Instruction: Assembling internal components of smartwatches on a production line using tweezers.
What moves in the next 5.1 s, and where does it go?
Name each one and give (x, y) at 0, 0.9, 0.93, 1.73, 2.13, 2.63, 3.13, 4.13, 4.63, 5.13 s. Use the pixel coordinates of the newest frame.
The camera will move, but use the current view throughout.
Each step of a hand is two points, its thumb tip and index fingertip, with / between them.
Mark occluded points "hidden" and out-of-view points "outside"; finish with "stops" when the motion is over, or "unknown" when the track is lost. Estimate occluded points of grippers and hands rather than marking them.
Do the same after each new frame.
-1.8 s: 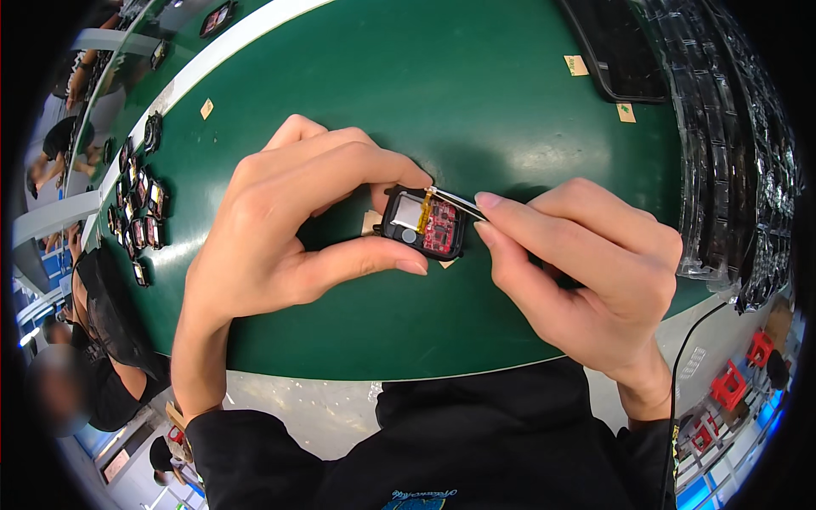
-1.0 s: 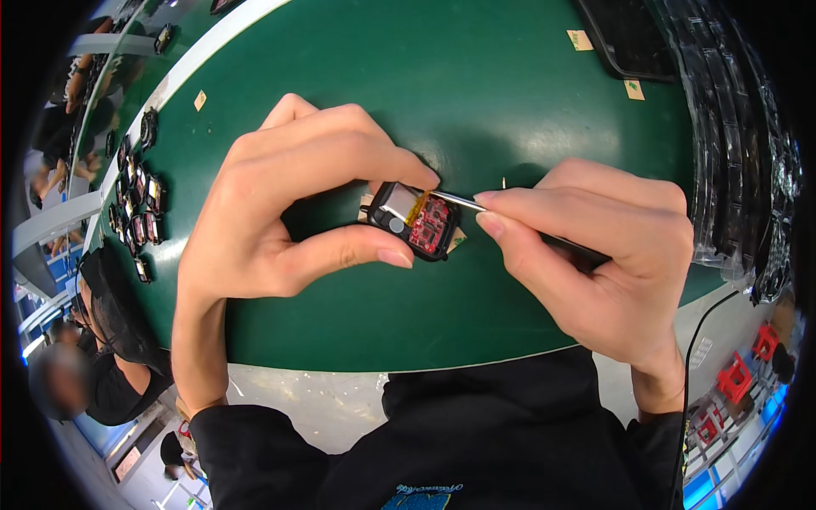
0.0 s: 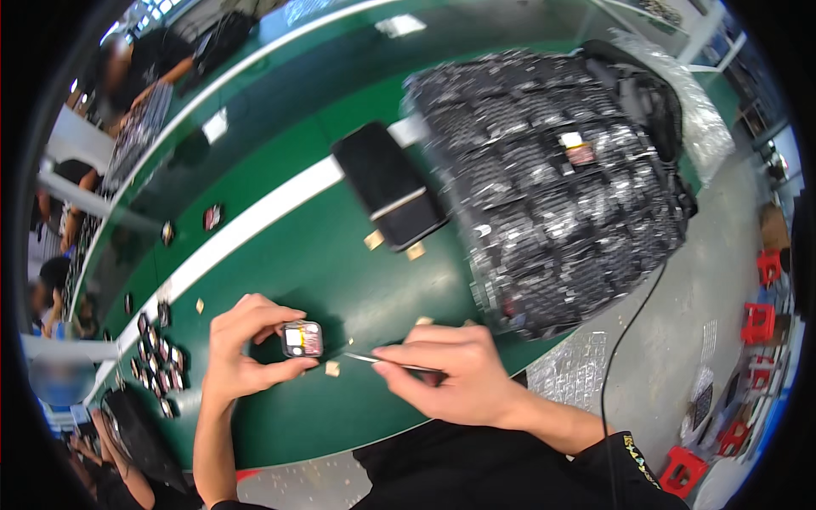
metal tweezers: (380, 361) (394, 348) (390, 350) (398, 319) (381, 343) (351, 344) (347, 337) (344, 346) (343, 350) (358, 356)
open smartwatch case with red board: (302, 339) (547, 102) stops
open smartwatch case with red board: (213, 217) hidden hidden (291, 324) (303, 337) (316, 353) (315, 349) (313, 359) stops
left hand: (311, 359)/(297, 316) (285, 165)/(274, 139) (267, 182)/(251, 158) (317, 338)/(304, 280) (315, 357)/(305, 315) (322, 380)/(316, 335) (323, 377)/(312, 329) (316, 389)/(309, 340) (317, 392)/(310, 344) (321, 384)/(311, 340)
right hand: (382, 368)/(374, 353) (387, 353)/(381, 339) (385, 354)/(380, 340) (404, 326)/(400, 314) (385, 346)/(381, 334) (363, 347)/(355, 340) (368, 344)/(352, 330) (365, 348)/(346, 341) (365, 351)/(344, 346) (377, 362)/(366, 349)

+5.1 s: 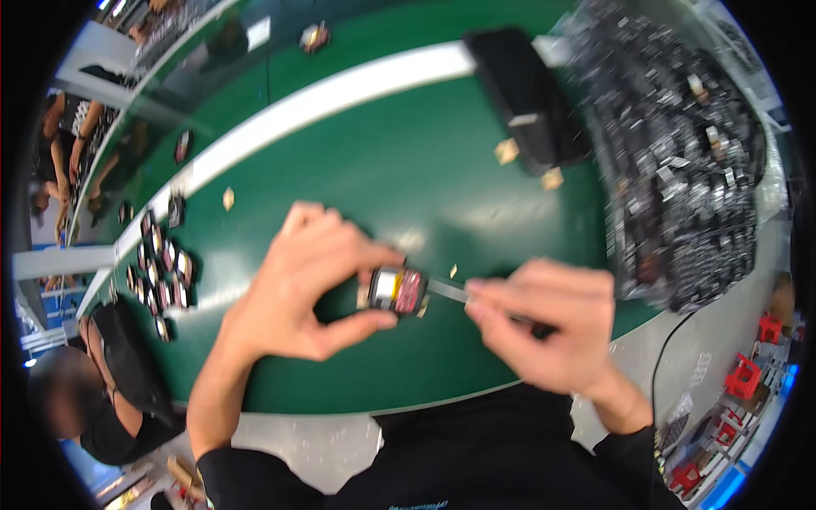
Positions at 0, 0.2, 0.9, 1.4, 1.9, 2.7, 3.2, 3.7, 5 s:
metal tweezers: (459, 295) (483, 305) (493, 293) (486, 304) (496, 288) (458, 278) (460, 270) (450, 276) (451, 281)
open smartwatch case with red board: (398, 289) (392, 295) (665, 74) (674, 87) stops
open smartwatch case with red board: (314, 37) (314, 37) (314, 37) (352, 42) (412, 174) (415, 282) (413, 279) (406, 284) (408, 288)
left hand: (388, 322)/(390, 263) (389, 326)/(389, 267) (635, 85)/(653, 54) (362, 56)/(363, 32) (418, 211)/(430, 150) (410, 328)/(415, 252) (416, 327)/(411, 248) (402, 341)/(402, 254) (404, 338)/(402, 261)
right hand: (479, 306)/(476, 288) (487, 315)/(487, 296) (489, 298)/(486, 278) (484, 307)/(485, 292) (500, 295)/(501, 276) (475, 284)/(467, 272) (480, 282)/(469, 261) (476, 284)/(460, 268) (474, 287)/(458, 274)

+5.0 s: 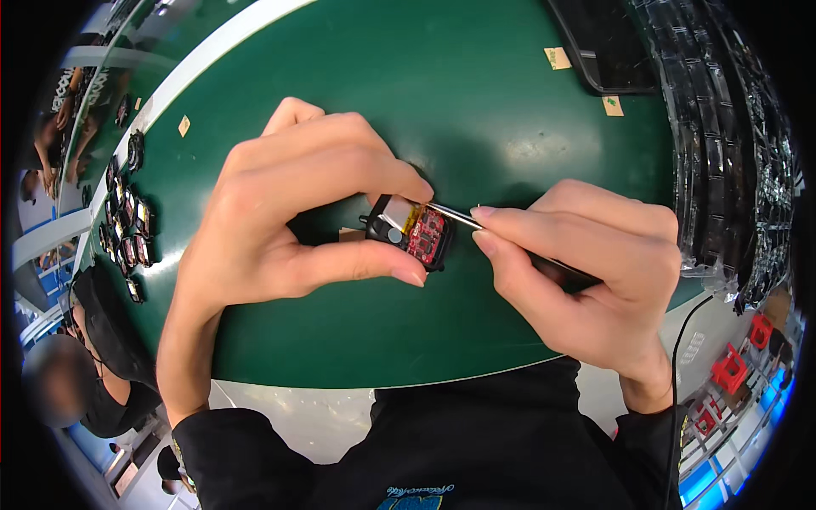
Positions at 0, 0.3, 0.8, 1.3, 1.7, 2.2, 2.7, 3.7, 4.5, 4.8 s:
metal tweezers: (472, 223) (494, 220) (537, 257) (548, 260) (543, 254) (539, 243) (489, 229) (476, 219) (470, 227) (474, 229)
open smartwatch case with red board: (411, 229) (411, 220) outside hidden hidden hidden hidden hidden hidden hidden
open smartwatch case with red board: (184, 37) (184, 37) (231, 8) outside outside (400, 189) (422, 233) (418, 234) (411, 242) (413, 243)
left hand: (403, 298)/(403, 191) (406, 279)/(411, 180) (636, 54)/outside outside outside (382, 245)/(405, 149) (409, 295)/(418, 190) (402, 307)/(403, 188) (401, 308)/(404, 191) (402, 312)/(406, 199)
right hand: (502, 233)/(485, 214) (518, 239)/(511, 217) (536, 266)/(542, 237) (542, 266)/(547, 236) (542, 262)/(545, 234) (546, 258)/(551, 230) (511, 236)/(504, 219) (507, 233)/(493, 205) (505, 237)/(488, 214) (508, 239)/(491, 215)

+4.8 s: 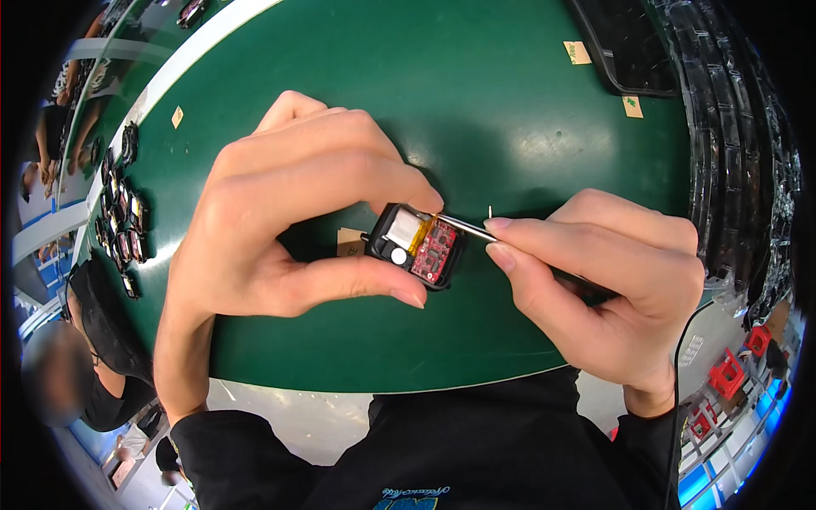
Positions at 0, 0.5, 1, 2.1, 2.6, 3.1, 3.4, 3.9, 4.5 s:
metal tweezers: (482, 233) (481, 235) (481, 239) (542, 266) (550, 265) (543, 272) (552, 267) (555, 247) (553, 245)
open smartwatch case with red board: (191, 10) (191, 10) (191, 10) (191, 10) (191, 10) (258, 1) (305, 1) (388, 14) (367, 152)
left hand: (404, 319)/(410, 200) (398, 321)/(406, 197) (396, 329)/(407, 202) (412, 286)/(428, 193) unknown
right hand: (517, 245)/(500, 220) (518, 245)/(498, 222) (521, 248)/(498, 223) (553, 275)/(560, 256) (540, 275)/(541, 248) (538, 277)/(540, 248) (544, 274)/(544, 247) (551, 254)/(555, 230) (557, 254)/(562, 227)

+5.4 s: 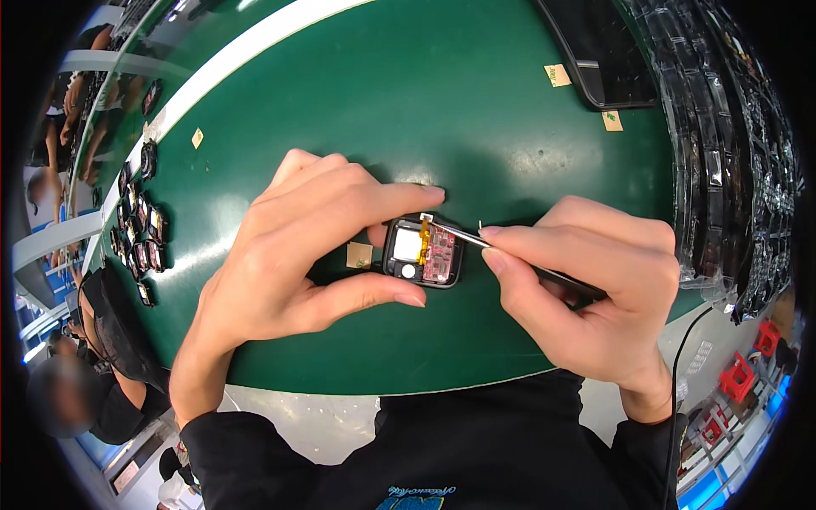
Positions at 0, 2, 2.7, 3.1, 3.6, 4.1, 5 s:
metal tweezers: (477, 241) (509, 288) (535, 290) (526, 292) (536, 267) (519, 273) (495, 253)
open smartwatch case with red board: (425, 252) (552, 57) hidden hidden hidden hidden hidden
open smartwatch case with red board: (150, 96) (150, 96) (188, 51) (207, 33) (398, 198) (437, 261) (435, 262)
left hand: (410, 315)/(413, 204) (534, 127)/(556, 12) outside (224, 47)/(234, 11) (383, 261)/(392, 135) (417, 311)/(436, 222) (419, 331)/(423, 218)
right hand: (508, 254)/(493, 232) (503, 299)/(501, 273) (531, 298)/(533, 270) (523, 296)/(524, 273) (539, 275)/(544, 250) (537, 281)/(535, 258) (531, 264)/(515, 240)

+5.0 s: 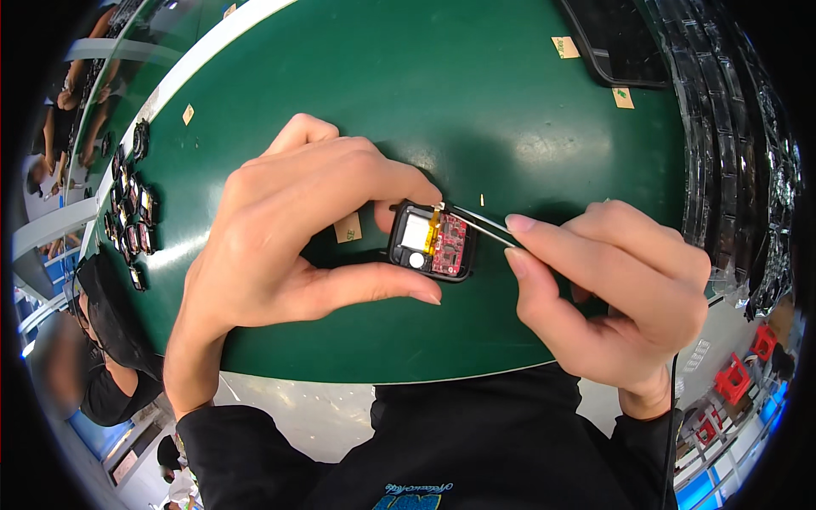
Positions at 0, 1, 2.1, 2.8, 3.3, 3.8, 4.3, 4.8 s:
metal tweezers: (497, 232) (479, 247) (551, 265) (540, 256) (556, 230) (557, 247) (478, 242) (465, 231)
open smartwatch case with red board: (432, 241) (420, 258) hidden hidden hidden hidden hidden hidden
open smartwatch case with red board: (91, 162) (91, 162) (91, 162) (133, 107) (217, 38) (338, 150) (405, 245) (404, 244)
left hand: (413, 316)/(419, 192) (403, 330)/(411, 216) unknown
right hand: (535, 246)/(519, 218) (521, 256)/(502, 234) (545, 275)/(549, 249) (543, 264)/(546, 235) (571, 242)/(570, 222) (561, 258)/(565, 228) (501, 254)/(487, 231) (491, 244)/(474, 224)

